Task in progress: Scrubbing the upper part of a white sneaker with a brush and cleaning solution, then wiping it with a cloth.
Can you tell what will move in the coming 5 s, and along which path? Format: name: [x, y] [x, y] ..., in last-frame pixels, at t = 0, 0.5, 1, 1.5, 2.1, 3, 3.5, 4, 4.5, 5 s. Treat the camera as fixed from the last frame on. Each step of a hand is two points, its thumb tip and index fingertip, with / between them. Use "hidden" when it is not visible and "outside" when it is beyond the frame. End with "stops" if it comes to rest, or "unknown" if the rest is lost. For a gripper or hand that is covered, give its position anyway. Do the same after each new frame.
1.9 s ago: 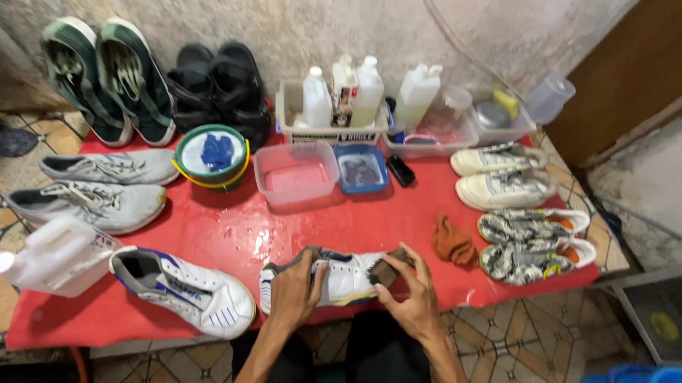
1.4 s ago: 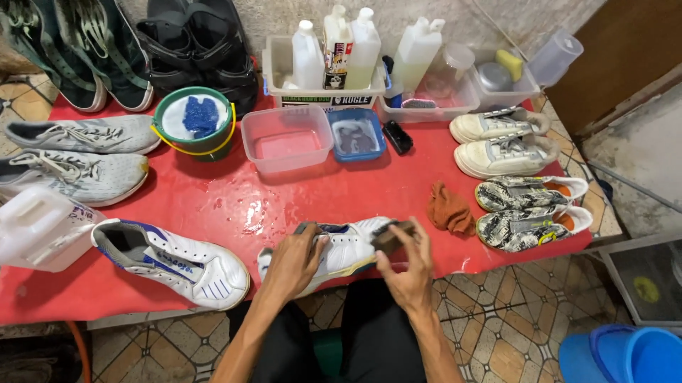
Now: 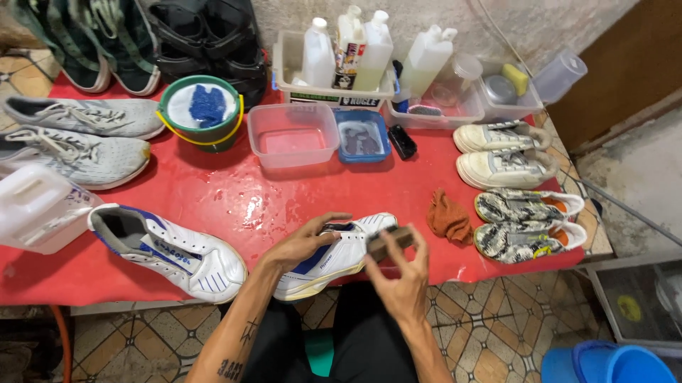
wooden scrub brush: [389, 244] [388, 245] [375, 253] [388, 242] [385, 244] [358, 255] [371, 245] [374, 242] [355, 249] [338, 263]
left hand: [336, 237]/[350, 218] [336, 240]/[351, 218] [335, 238]/[352, 215] [332, 231]/[349, 207] [333, 230]/[352, 208] [337, 227]/[353, 207] [335, 228]/[353, 210] [331, 230]/[353, 207] [331, 227]/[350, 210] [329, 219]/[351, 207]
right hand: [364, 263]/[380, 233] [366, 270]/[378, 242] [355, 278]/[369, 248] [363, 259]/[382, 232] [358, 263]/[373, 239] [334, 281]/[344, 254] [346, 263]/[359, 236] [350, 256]/[369, 233] [332, 270]/[341, 241] [322, 282]/[325, 254]

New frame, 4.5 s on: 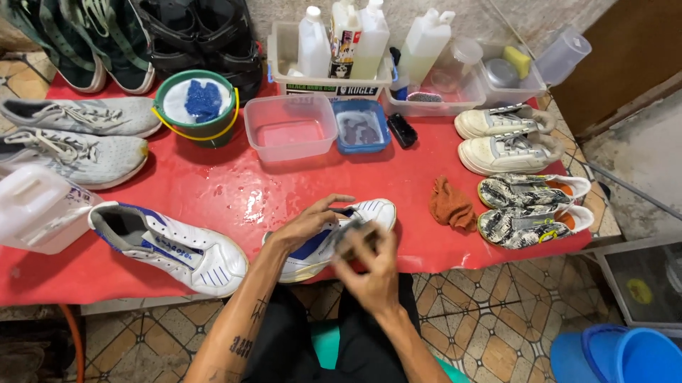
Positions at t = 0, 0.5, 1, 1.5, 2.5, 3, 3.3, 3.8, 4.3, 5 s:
wooden scrub brush: [357, 239] [340, 254] [331, 259] [327, 260] [353, 238] [355, 237] [361, 230] [337, 251] [325, 261] [359, 237]
left hand: [334, 219]/[353, 201] [331, 211]/[353, 198] [332, 198]/[353, 200] stops
right hand: [335, 261]/[343, 232] [325, 273]/[327, 246] [319, 282]/[314, 252] [316, 284]/[313, 253] [328, 253]/[343, 218] [332, 252]/[343, 220] [339, 246]/[350, 213] [320, 270]/[320, 242] [310, 288]/[310, 253] [336, 253]/[344, 221]

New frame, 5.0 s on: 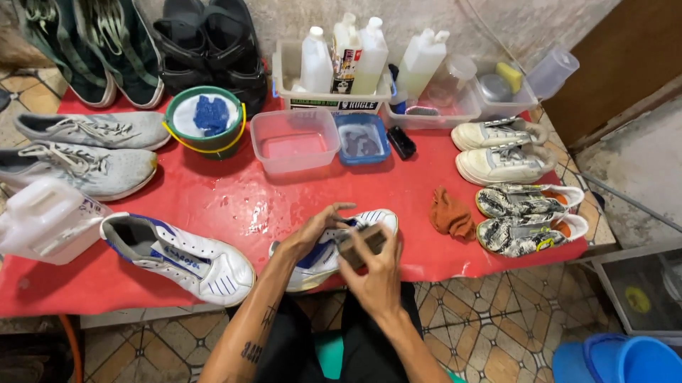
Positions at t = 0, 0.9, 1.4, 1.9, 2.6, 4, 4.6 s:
wooden scrub brush: [362, 245] [353, 247] [341, 259] [364, 242] [333, 266] [336, 261] [358, 247]
right hand: [340, 260]/[348, 230] [336, 272]/[360, 246] [325, 288]/[329, 253] [344, 259]/[357, 228] [315, 293]/[316, 254] [319, 286]/[327, 254] [332, 264]/[348, 230]

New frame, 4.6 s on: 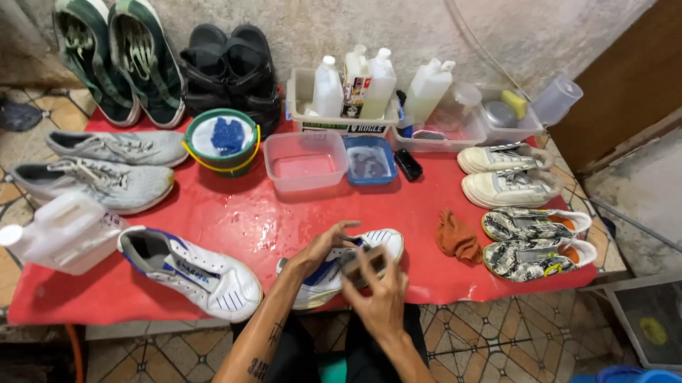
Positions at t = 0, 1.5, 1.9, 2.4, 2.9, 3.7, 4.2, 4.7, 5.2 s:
wooden scrub brush: [365, 266] [382, 275] [370, 287] [373, 284] [400, 268] [358, 275] [337, 293] [350, 274] [365, 266]
right hand: [340, 282]/[356, 249] [359, 294]/[369, 263] [352, 309]/[358, 280] [351, 305]/[360, 276] [375, 280]/[394, 253] [338, 300]/[344, 268] [320, 322]/[320, 288] [329, 300]/[336, 269] [343, 285]/[353, 252]

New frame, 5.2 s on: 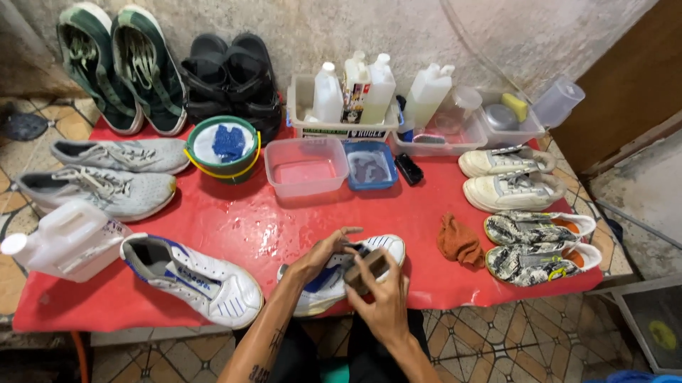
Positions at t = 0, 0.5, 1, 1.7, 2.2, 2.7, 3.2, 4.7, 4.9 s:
wooden scrub brush: [367, 270] [352, 282] [341, 295] [372, 271] [346, 289] [352, 285] [391, 272] [373, 287] [398, 272]
right hand: [345, 290]/[355, 256] [330, 308]/[337, 276] [326, 325]/[325, 290] [351, 290]/[359, 258] [331, 323]/[328, 284] [334, 313]/[334, 279] [369, 287]/[380, 258] [352, 312]/[359, 279] [370, 291]/[382, 261]

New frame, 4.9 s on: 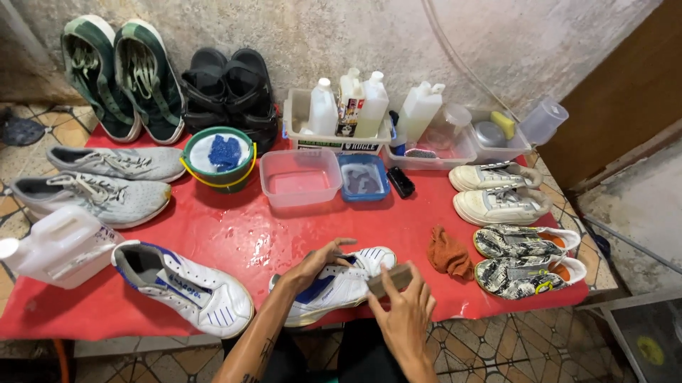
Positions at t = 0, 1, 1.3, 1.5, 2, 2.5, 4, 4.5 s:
wooden scrub brush: [389, 281] [361, 292] [361, 291] [361, 295] [385, 283] [360, 295] [340, 289] [331, 299]
right hand: [361, 300]/[373, 269] [338, 317]/[345, 282] [341, 319]/[349, 286] [340, 320]/[347, 285] [362, 297]/[376, 265] [339, 324]/[346, 294] [325, 322]/[322, 288] [329, 332]/[342, 284]

